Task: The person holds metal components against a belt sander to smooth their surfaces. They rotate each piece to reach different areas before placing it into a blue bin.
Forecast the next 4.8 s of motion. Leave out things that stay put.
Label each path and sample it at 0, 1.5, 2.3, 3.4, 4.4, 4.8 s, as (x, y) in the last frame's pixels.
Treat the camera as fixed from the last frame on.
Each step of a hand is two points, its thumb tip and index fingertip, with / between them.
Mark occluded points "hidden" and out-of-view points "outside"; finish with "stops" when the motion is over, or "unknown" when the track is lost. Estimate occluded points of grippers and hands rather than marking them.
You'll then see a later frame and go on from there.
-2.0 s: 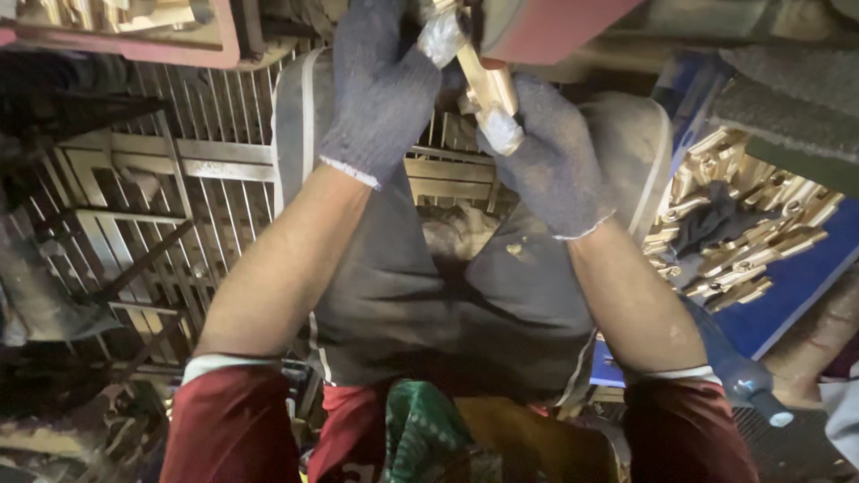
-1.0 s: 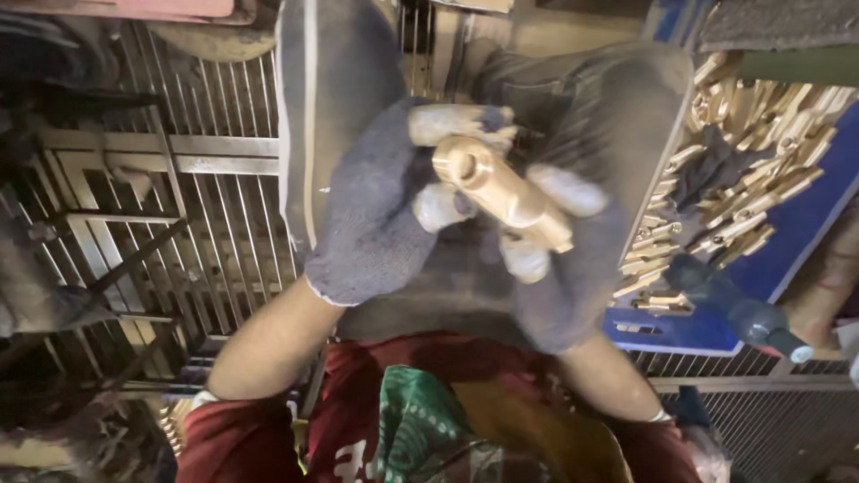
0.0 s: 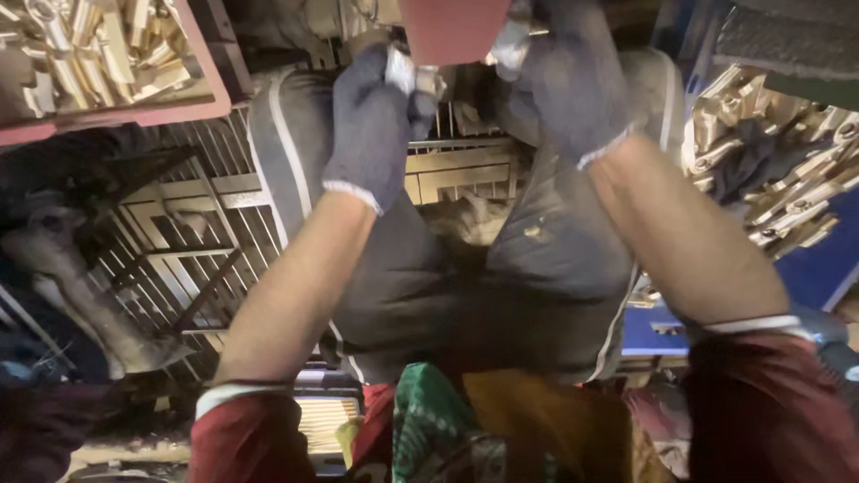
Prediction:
brass handle piece: (481, 56) (490, 60) (488, 61) (515, 78) (479, 91) (528, 241)
left hand: (400, 97)/(421, 55) (433, 71)/(435, 81) (431, 77)/(432, 65) (416, 106)/(428, 52) (413, 106)/(426, 79) (438, 202)/(467, 184)
right hand: (500, 79)/(507, 48) (541, 86)/(553, 54) (544, 57)/(541, 24) (541, 88)/(536, 72) (536, 101)/(535, 72) (554, 279)/(590, 224)

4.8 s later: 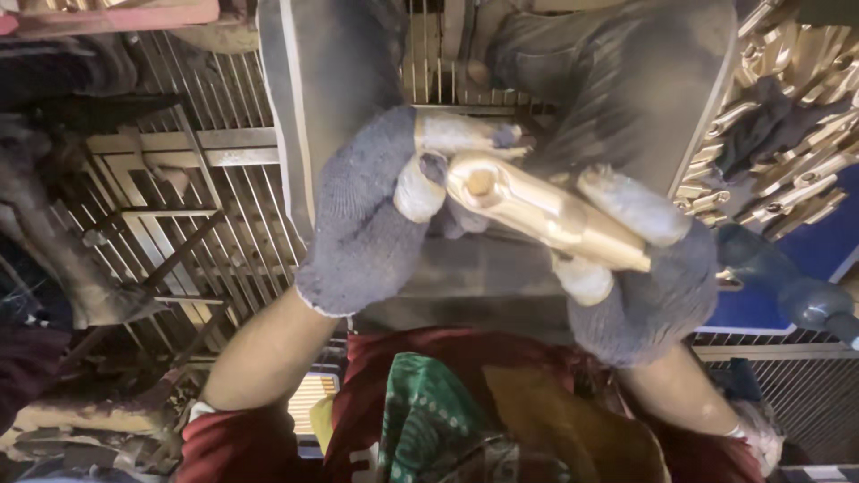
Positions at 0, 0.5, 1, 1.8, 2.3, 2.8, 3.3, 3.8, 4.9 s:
brass handle piece: (544, 212) outside (514, 181) (513, 213) outside (477, 4) (473, 31) (464, 7) outside
left hand: (440, 165)/(475, 142) (419, 16)/outside (433, 134)/(456, 120) (495, 198)/(540, 167) outside outside (437, 24)/outside outside (98, 6)/outside
right hand: (570, 257)/(613, 193) (566, 0)/outside (610, 213)/(580, 190) (479, 252)/(481, 181) (443, 68)/(432, 47) (430, 44)/(427, 45) (458, 87)/(429, 6) (432, 59)/(412, 50) (377, 174)/(368, 116)

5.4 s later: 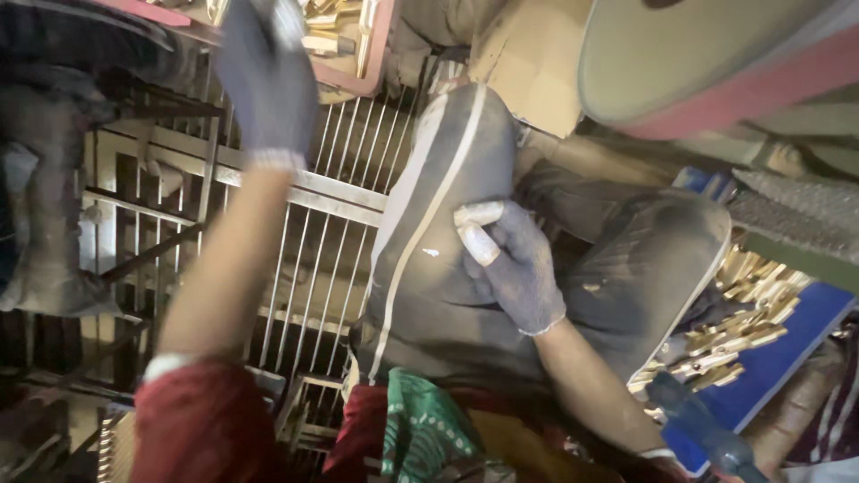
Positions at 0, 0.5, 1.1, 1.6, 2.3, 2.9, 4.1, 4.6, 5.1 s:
brass handle piece: hidden hidden hidden (679, 467) (588, 266) (588, 172) (609, 365) (619, 337) (594, 177)
left hand: (301, 82)/(297, 35) (448, 226)/(435, 215) (490, 227)/(503, 213) (625, 446)/(692, 423) (589, 278)/(580, 229) (572, 130)/(569, 133) (627, 356)/(655, 307) (592, 335)/(591, 287) (531, 171)/(559, 152)
right hand: (467, 234)/(463, 223) (675, 340)/(672, 323) (702, 316)/(714, 327) (716, 471)/(708, 450) (579, 304)/(575, 269) (598, 201)/(567, 204) (535, 413)/(591, 368) (628, 369)/(652, 325) (626, 184)/(624, 176)

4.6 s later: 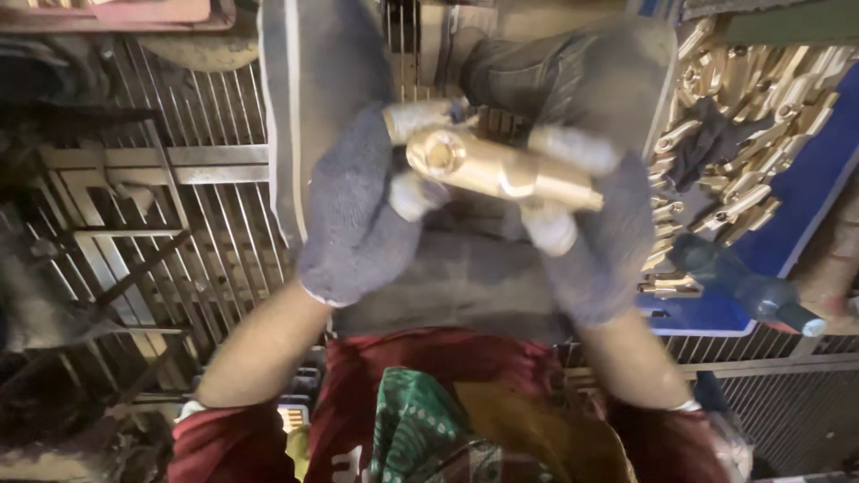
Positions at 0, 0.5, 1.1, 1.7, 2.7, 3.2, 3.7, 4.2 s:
brass handle piece: (502, 170) outside outside outside outside outside outside outside
left hand: (445, 173)/(442, 115) (399, 18)/outside (397, 10)/outside (405, 19)/outside outside outside (422, 5)/outside outside
right hand: (528, 209)/(559, 146) outside outside outside (521, 9)/outside outside outside outside

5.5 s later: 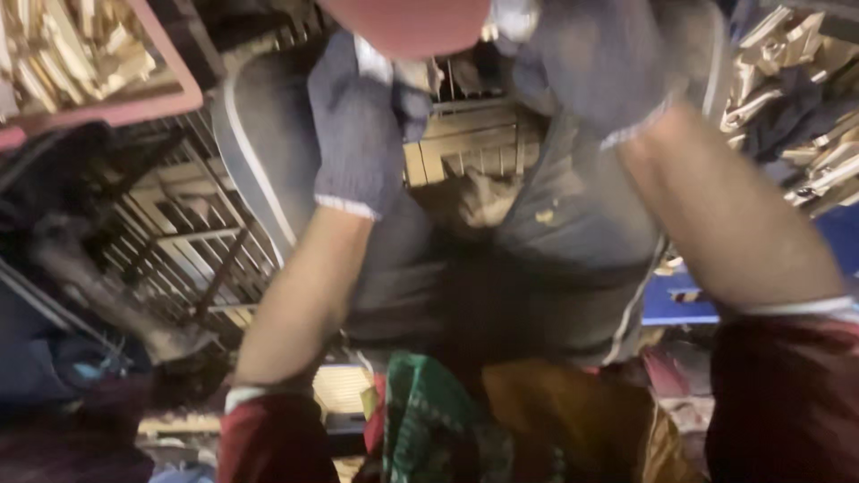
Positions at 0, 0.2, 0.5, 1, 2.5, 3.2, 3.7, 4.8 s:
brass handle piece: (486, 30) (469, 67) (483, 28) (497, 208) (456, 70) (480, 220) (471, 57) (461, 210)
left hand: (378, 79)/(392, 34) (389, 99)/(413, 63) (402, 30)/(430, 25) (399, 177)/(435, 152) (439, 1)/(471, 27) (460, 216)/(465, 179) (448, 50)/(461, 25) (445, 221)/(447, 161)
right hand: outside/(519, 28) (533, 33)/(525, 34) (530, 15)/(558, 9) (548, 251)/(549, 167) (429, 118)/(420, 110) (458, 261)/(455, 195) (448, 114)/(415, 56) (440, 269)/(429, 228)

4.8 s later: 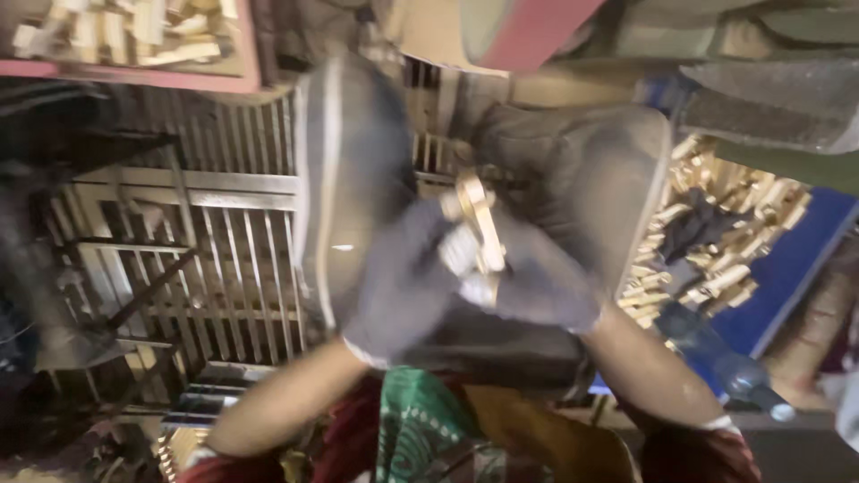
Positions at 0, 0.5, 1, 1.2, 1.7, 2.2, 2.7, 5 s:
brass handle piece: (483, 235) (292, 159) hidden hidden hidden hidden hidden hidden
brass handle piece: hidden hidden hidden hidden hidden hidden (643, 275) (498, 108)
left hand: (473, 238)/(479, 197) (297, 186)/(268, 153) (143, 22)/(126, 14) (266, 147)/(244, 105) (388, 189)/(369, 167) (521, 186)/(506, 154) (588, 236)/(596, 193) unknown
right hand: (457, 280)/(448, 249) (380, 233)/(381, 225) (356, 224)/(355, 229) (350, 227)/(350, 233) (652, 262)/(659, 249) (672, 254)/(683, 259) (638, 283)/(628, 270) (501, 129)/(487, 134)

